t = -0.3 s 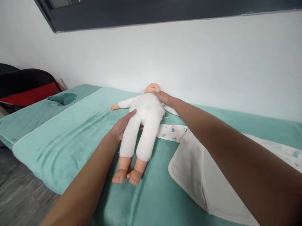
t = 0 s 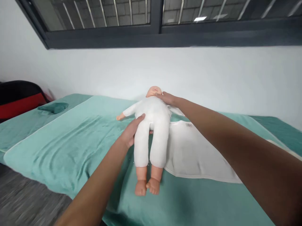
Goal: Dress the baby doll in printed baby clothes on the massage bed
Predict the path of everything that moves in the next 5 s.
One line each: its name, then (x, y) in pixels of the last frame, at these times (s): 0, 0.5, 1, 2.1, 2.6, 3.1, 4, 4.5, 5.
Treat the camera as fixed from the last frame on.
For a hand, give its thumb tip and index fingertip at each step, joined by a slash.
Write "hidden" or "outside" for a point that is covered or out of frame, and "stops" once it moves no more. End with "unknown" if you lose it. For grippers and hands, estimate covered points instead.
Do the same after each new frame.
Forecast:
baby doll with white cloth body: (153, 119) (205, 142) (205, 138) (216, 142) (214, 144) (207, 143) (201, 141) (198, 141) (194, 141)
printed baby shirt: (193, 151) (193, 151) (193, 151) (178, 149) (180, 153) (179, 148) (173, 148) (174, 134) (172, 132)
left hand: (146, 113)/(150, 116) (202, 141)/(195, 138) (190, 138)/(187, 137) (159, 128)/(160, 128) (168, 128)/(169, 130) (165, 126)/(165, 127) (176, 119)/(176, 121) (190, 115)/(190, 115) (161, 132)/(160, 124)
right hand: (154, 93)/(157, 97) (200, 113)/(203, 109) (170, 128)/(170, 123) (172, 129)/(176, 128) (172, 130)/(175, 129) (205, 116)/(202, 113) (218, 125)/(217, 119) (210, 130)/(206, 121) (210, 130)/(206, 121)

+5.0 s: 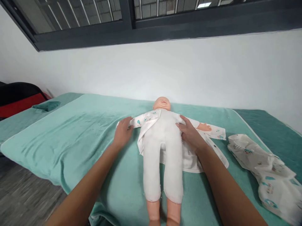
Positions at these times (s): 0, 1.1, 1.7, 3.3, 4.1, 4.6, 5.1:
baby doll with white cloth body: (163, 134) (165, 134) (165, 134) (163, 139) (160, 143) (163, 140) (160, 139)
printed baby shirt: (149, 126) (146, 127) (156, 125) (185, 146) (187, 139) (187, 138) (169, 129)
left hand: (133, 125)/(134, 118) (145, 135)/(145, 131) (158, 139)/(162, 137) (181, 120)/(186, 119) (176, 125)/(177, 123) (185, 121)/(186, 118) unknown
right hand: (176, 122)/(179, 115) (176, 122)/(178, 116) (177, 123)/(179, 116) (197, 126)/(201, 130) (223, 109)/(210, 120) (196, 118)/(189, 113) (173, 151)/(172, 141)

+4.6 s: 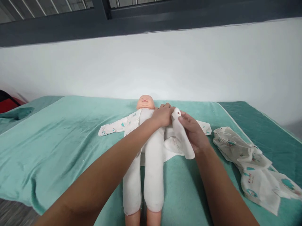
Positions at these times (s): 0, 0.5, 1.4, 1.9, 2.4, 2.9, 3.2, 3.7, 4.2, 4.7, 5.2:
printed baby shirt: (172, 137) (154, 130) (151, 132) (148, 131) (150, 130) (150, 131) (150, 132) (151, 131) (151, 131) (145, 129) (145, 130)
right hand: (178, 116)/(173, 111) (157, 154)/(156, 142) (169, 151)/(167, 144) (180, 155)/(181, 153) (198, 126)/(202, 123) (203, 127)/(205, 122) (198, 128)/(199, 120) (198, 123)/(200, 114) (198, 123)/(200, 117) (142, 150)/(133, 146) (148, 150)/(141, 154)

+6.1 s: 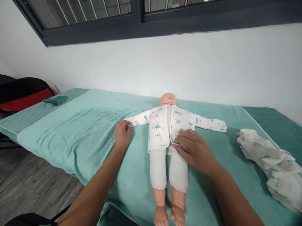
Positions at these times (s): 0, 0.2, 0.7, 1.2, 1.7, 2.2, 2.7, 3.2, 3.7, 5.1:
baby doll with white cloth body: (168, 133) (168, 133) (168, 133) (172, 127) stops
printed baby shirt: (170, 124) (170, 124) (172, 127) (175, 119) (175, 119) (174, 125) stops
printed baby pants: (274, 166) (274, 166) (274, 166) (274, 166) (274, 166) (274, 166) (274, 166) outside hidden hidden
left hand: (127, 126)/(131, 124) (127, 127)/(131, 124) (145, 126)/(147, 124) (158, 117)/(157, 113) (155, 120)/(157, 120) (149, 126)/(151, 128) (160, 136)/(164, 130) (153, 142)/(158, 140) (176, 135)/(177, 120) (169, 112)/(173, 119)
right hand: (175, 143)/(175, 146) (177, 146)/(177, 149) (190, 127)/(194, 137) (190, 123)/(184, 123) (190, 128)/(184, 126) (205, 141)/(202, 138) (257, 157)/(266, 149) (242, 148)/(242, 147) (198, 120)/(203, 119) (162, 147)/(164, 144)

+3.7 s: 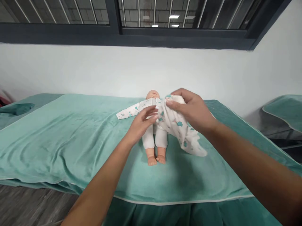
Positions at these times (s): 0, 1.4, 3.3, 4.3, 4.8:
printed baby pants: (180, 126) (149, 140) (154, 133) (159, 166) (164, 157)
left hand: (157, 116)/(157, 108) (152, 97)/(154, 103) unknown
right hand: (167, 100)/(170, 101) (150, 115)/(151, 120) (163, 115)/(155, 110) (166, 152)/(169, 157) (171, 144)/(175, 145)

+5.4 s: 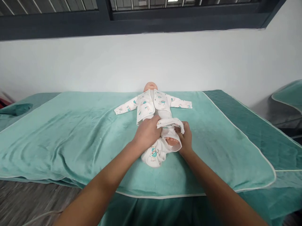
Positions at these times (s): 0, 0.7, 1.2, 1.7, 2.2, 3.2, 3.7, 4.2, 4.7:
printed baby pants: (161, 142) (156, 134) (156, 135) (154, 130) (154, 130) (158, 129) (153, 141) (157, 154) (154, 151)
left hand: (158, 127)/(161, 126) (155, 117)/(151, 116) (156, 125)/(153, 122) (155, 115)/(155, 118) (151, 111)/(156, 112) (150, 114)/(154, 114) (147, 124)/(149, 125) (148, 154)/(147, 151) (142, 142)/(141, 148)
right hand: (175, 124)/(177, 126) (163, 121)/(162, 114) (159, 116)/(160, 117) (153, 115)/(154, 117) (150, 122)/(147, 118) (153, 119)/(149, 116) (147, 126)/(151, 128) (153, 135)/(151, 135) (149, 134)/(152, 136)

